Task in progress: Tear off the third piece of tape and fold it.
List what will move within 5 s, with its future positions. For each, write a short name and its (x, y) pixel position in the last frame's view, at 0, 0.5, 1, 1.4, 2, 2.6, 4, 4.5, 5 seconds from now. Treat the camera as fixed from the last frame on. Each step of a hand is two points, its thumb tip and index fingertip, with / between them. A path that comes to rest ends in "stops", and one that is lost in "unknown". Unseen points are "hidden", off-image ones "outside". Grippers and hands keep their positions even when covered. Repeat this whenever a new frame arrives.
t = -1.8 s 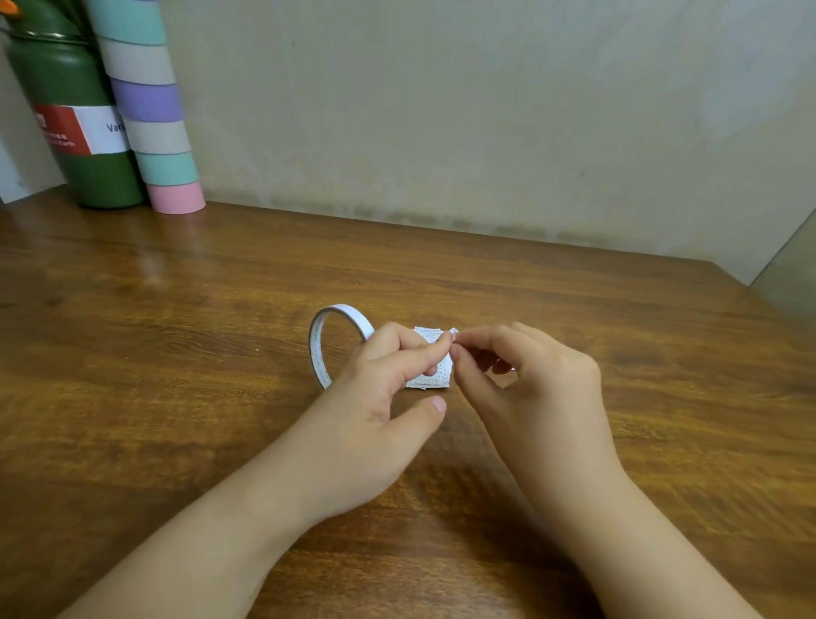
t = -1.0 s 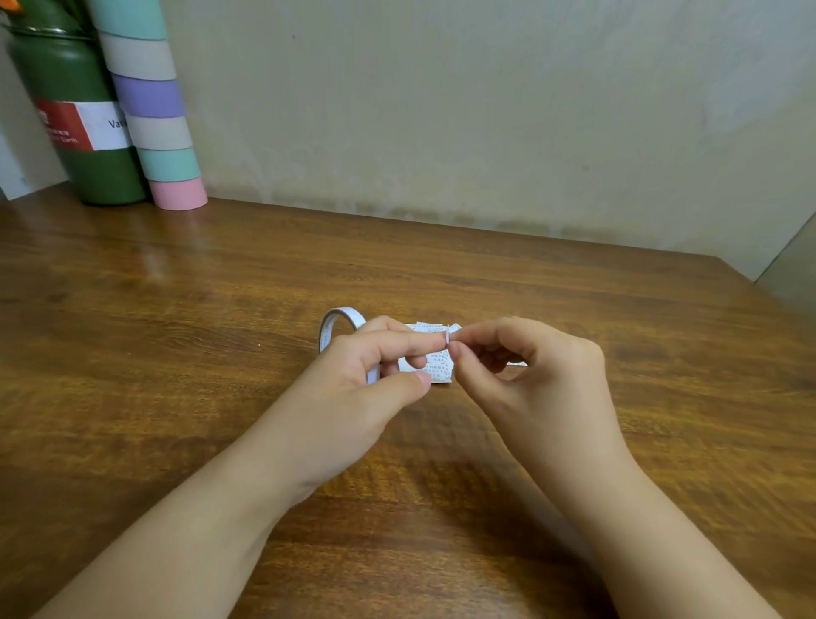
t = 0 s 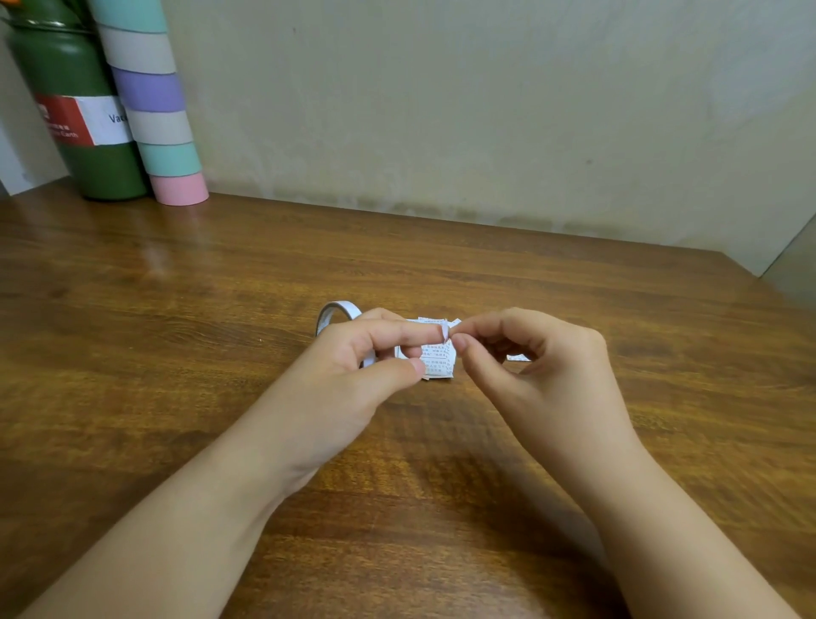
left hand: (428, 359)/(466, 336) (437, 376)/(481, 331) (437, 377)/(475, 340) (433, 373)/(473, 336) (439, 385)/(480, 336) (430, 375)/(474, 335) (431, 377)/(478, 338) (441, 389)/(479, 338) (430, 384)/(478, 341)
right hand: (458, 340)/(446, 337) (456, 338)/(455, 341) stops

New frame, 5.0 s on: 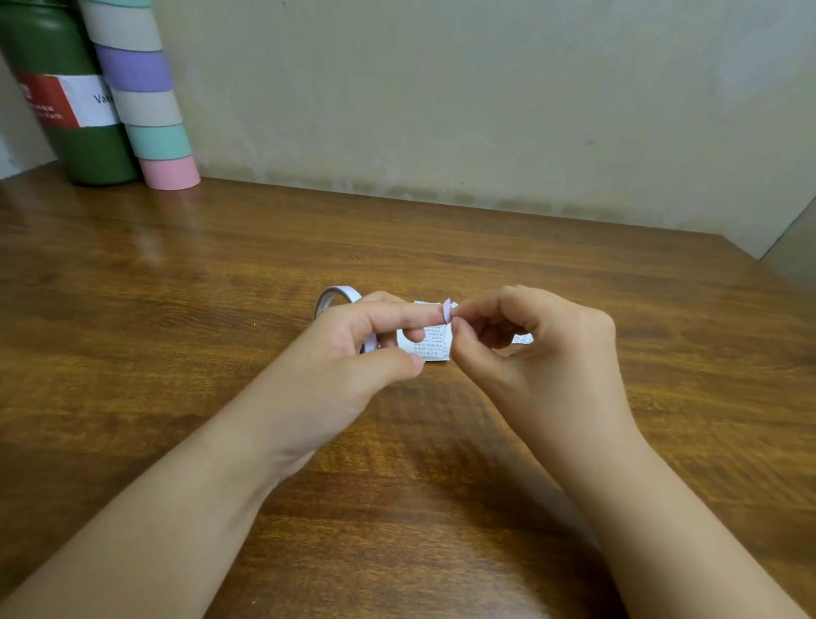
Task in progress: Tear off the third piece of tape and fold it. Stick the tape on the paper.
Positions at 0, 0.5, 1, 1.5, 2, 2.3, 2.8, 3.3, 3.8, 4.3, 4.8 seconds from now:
white tape roll: (344, 323) (348, 327) (344, 323) (346, 324) (342, 321) (341, 322) (321, 318) (284, 315) (266, 316) stops
small piece of double-sided tape: (447, 310) (453, 308) (447, 311) (448, 307) (445, 303) (448, 307) (429, 304) (403, 303) (388, 304) (385, 299) (383, 298)
white tape backing scrap: hidden hidden hidden hidden (446, 303) (452, 307) (525, 284) (564, 326) hidden hidden hidden
printed paper slip: (427, 333) (427, 333) (427, 333) (427, 333) (427, 333) (427, 333) (427, 333) (427, 333) (427, 333) (415, 336) (427, 312)
left hand: (424, 364)/(473, 320) (433, 370)/(477, 320) (423, 365)/(472, 323) (425, 365)/(475, 319) (421, 360)/(469, 318) (423, 358)/(472, 319) (420, 341)/(450, 313) (387, 328)/(421, 308) (375, 324)/(404, 308) (372, 318)/(399, 304) (367, 316)/(397, 301)
right hand: (459, 324)/(453, 320) (455, 322)/(456, 323) (460, 324)/(457, 327) (457, 318)/(458, 326) (459, 320)/(458, 326) (465, 319)/(465, 331) (539, 282)/(531, 301) (563, 314)/(566, 314) (431, 347)/(432, 309) (438, 328)/(430, 337) (455, 296)/(460, 305)

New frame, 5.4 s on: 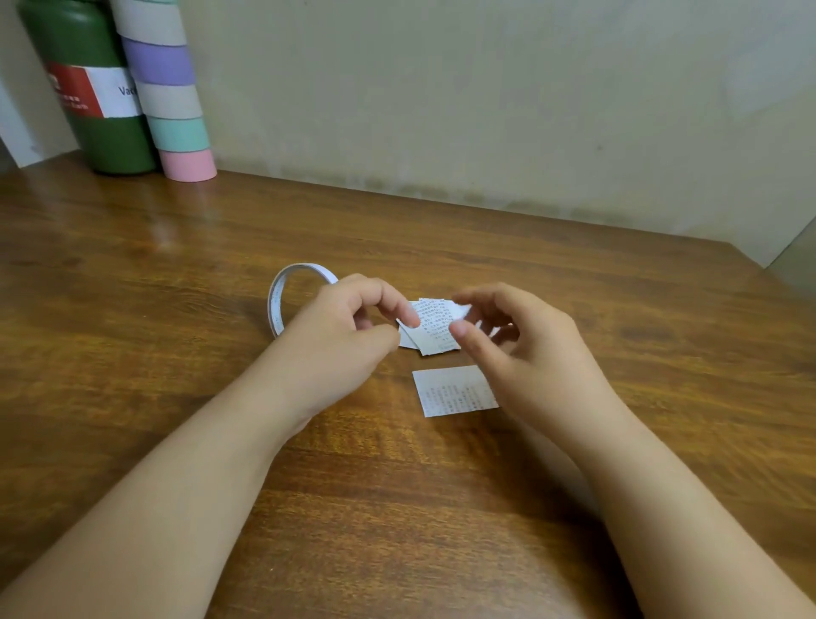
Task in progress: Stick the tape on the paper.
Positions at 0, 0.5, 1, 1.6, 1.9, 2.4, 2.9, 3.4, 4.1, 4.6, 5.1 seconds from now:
white tape roll: (305, 305) (321, 304) (319, 300) (321, 304) (319, 303) (326, 304) (335, 319) (337, 322) stops
small piece of double-sided tape: (414, 320) (425, 327) (428, 334) (435, 341) (440, 338) (460, 373) (450, 384) (450, 387) hidden hidden hidden
left hand: (393, 332)/(421, 325) (405, 347)/(431, 339) (402, 352)/(434, 340) (445, 340)/(449, 349) (410, 274)/(452, 326) (435, 326)/(432, 385) (434, 325)/(439, 388) (439, 335)/(441, 392) (441, 353)/(443, 395) (441, 341)/(435, 397) (445, 365)/(459, 399)
right hand: (449, 321)/(448, 299) (425, 330)/(414, 320) (427, 332)/(429, 341) (469, 327)/(437, 361) (470, 324)/(434, 354) (486, 358)/(457, 378) (478, 372)/(446, 390) (479, 369)/(445, 395) (486, 355)/(456, 378) (476, 366)/(444, 396) (476, 369)/(446, 394)

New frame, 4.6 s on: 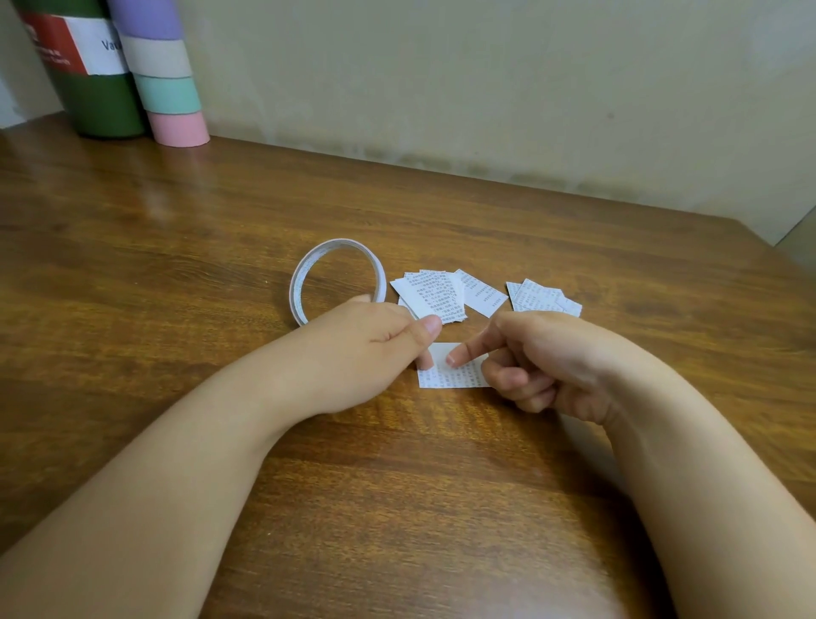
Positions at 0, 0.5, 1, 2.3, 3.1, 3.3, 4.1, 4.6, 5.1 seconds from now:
white tape roll: (338, 286) (339, 292) (342, 288) (325, 292) (308, 309) stops
printed paper slip with blank margin: (430, 297) (430, 297) (430, 297) (430, 297) (423, 291) (423, 281) (450, 339) (451, 357) (448, 360)
left hand: (444, 309)/(436, 368) (448, 334)/(460, 370) (453, 334)/(456, 371) (435, 350)/(413, 385) (419, 387)/(434, 374) (419, 386)/(434, 374) (430, 394)/(439, 372) (415, 387)/(426, 382) (415, 390)/(427, 379)
right hand: (478, 337)/(445, 367) (478, 340)/(447, 365) (501, 318)/(465, 338) (433, 306)/(428, 268) (417, 312)/(440, 274) (416, 313)/(433, 277) (459, 340)/(508, 370) (459, 357)/(495, 376) (458, 360)/(494, 374)

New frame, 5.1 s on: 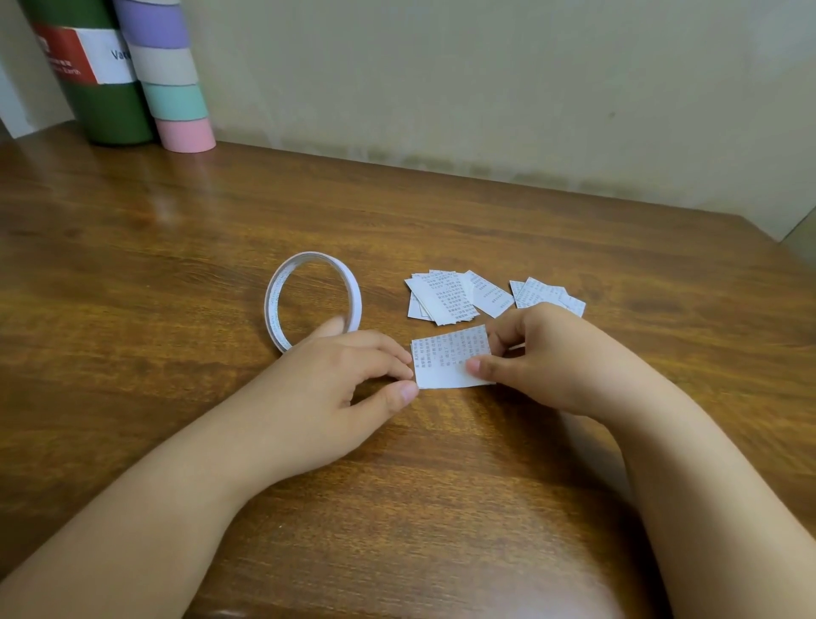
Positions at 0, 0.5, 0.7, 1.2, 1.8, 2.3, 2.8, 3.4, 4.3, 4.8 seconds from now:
white tape roll: (312, 305) (310, 305) (309, 305) (307, 305) (309, 308) (310, 309) (310, 309) (313, 305) (353, 266) (335, 273)
printed paper slip: hidden hidden hidden hidden hidden hidden hidden hidden (471, 272) (461, 288)
printed paper slip with blank margin: (453, 357) (451, 357) (452, 357) (451, 358) (451, 357) (452, 360) (451, 361) (451, 355) (470, 281) (461, 292)
left hand: (420, 386)/(431, 377) (431, 385)/(432, 377) (417, 388)/(430, 376) (404, 380)/(429, 366) (410, 384)/(439, 373) (413, 385)/(437, 374) (414, 385)/(437, 374) (413, 390)/(439, 378) (432, 262)/(438, 277) (424, 273)/(429, 277)
right hand: (462, 357)/(497, 371) (462, 357)/(500, 371) (466, 359)/(510, 373) (464, 360)/(509, 372) (472, 356)/(498, 373) (478, 360)/(499, 373) (476, 370)/(498, 375) (466, 345)/(479, 352) (492, 281)/(504, 285) (488, 275)/(507, 292)

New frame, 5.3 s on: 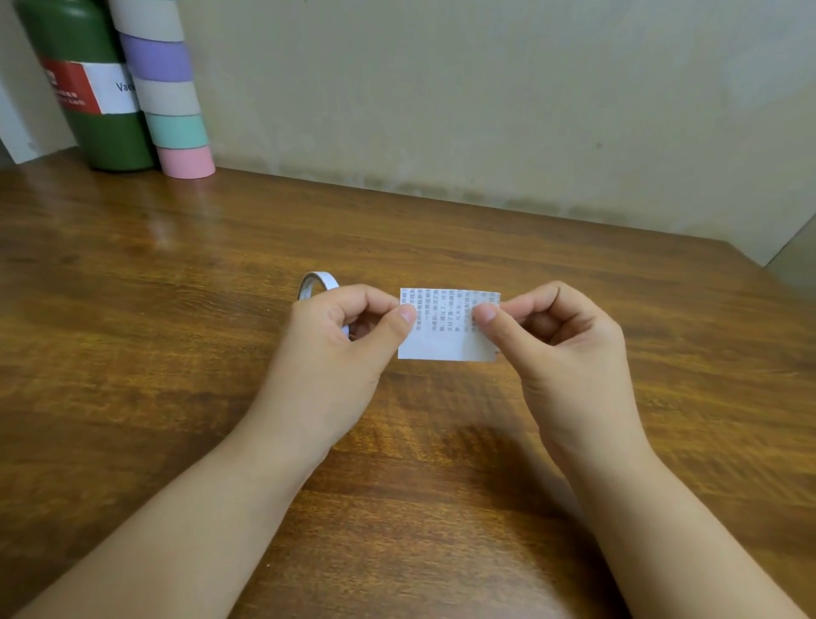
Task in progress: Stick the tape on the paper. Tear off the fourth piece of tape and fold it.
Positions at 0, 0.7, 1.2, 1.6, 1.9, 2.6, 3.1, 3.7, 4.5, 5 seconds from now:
white tape roll: (323, 306) (331, 313) (303, 339) (304, 339) (304, 338) (304, 339) (303, 339) (306, 340) (346, 326) (311, 338)
printed paper slip with blank margin: (449, 324) (462, 338) (449, 404) (450, 407) (450, 407) (449, 407) (455, 403) (456, 403) (554, 331) (553, 329)
left hand: (411, 307)/(414, 324) (429, 313)/(433, 332) (435, 391)/(418, 392) (437, 393)/(419, 391) (437, 394)/(419, 390) (435, 394)/(418, 393) (434, 396)/(419, 393) (450, 402)/(419, 394) (374, 348)/(425, 348) (359, 341)/(380, 306)
right hand: (474, 309)/(501, 319) (430, 331)/(428, 348) (443, 387)/(466, 399) (443, 376)/(462, 369) (442, 376)/(464, 376) (442, 379)/(463, 378) (461, 373)/(483, 386) (439, 386)/(474, 389) (569, 325)/(591, 295) (412, 334)/(429, 289)

